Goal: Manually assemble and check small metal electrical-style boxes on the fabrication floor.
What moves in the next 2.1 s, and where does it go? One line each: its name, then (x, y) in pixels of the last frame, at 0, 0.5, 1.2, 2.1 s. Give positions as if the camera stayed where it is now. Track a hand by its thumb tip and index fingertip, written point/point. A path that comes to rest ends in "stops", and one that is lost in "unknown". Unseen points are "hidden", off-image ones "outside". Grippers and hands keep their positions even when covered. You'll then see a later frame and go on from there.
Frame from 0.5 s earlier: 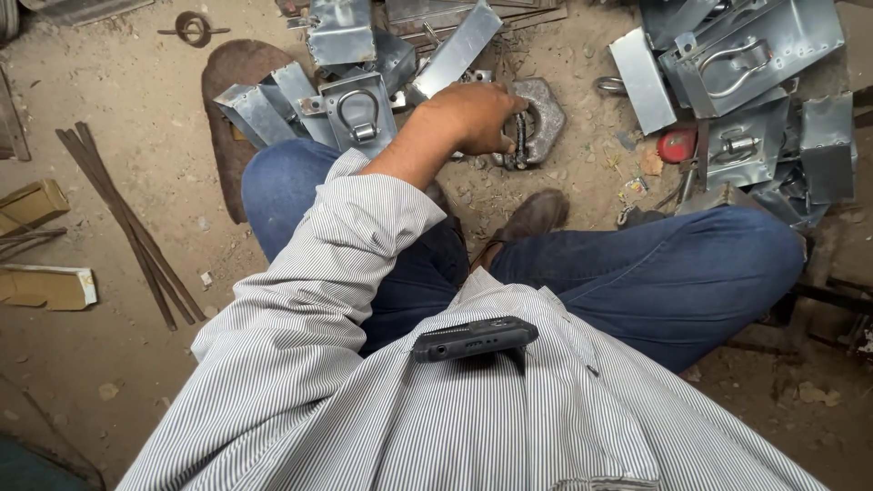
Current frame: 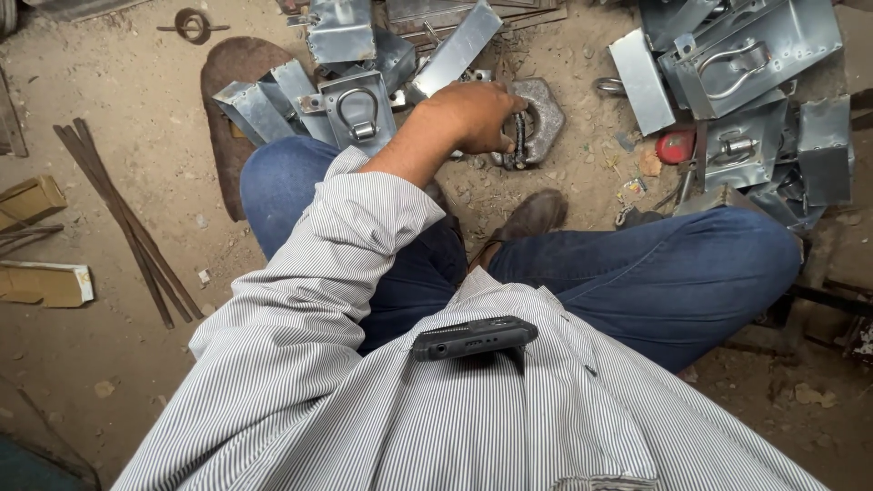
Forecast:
left hand: (509, 151)/(525, 101) (515, 153)/(526, 104) (509, 101)/(538, 75) (427, 161)/(431, 132)

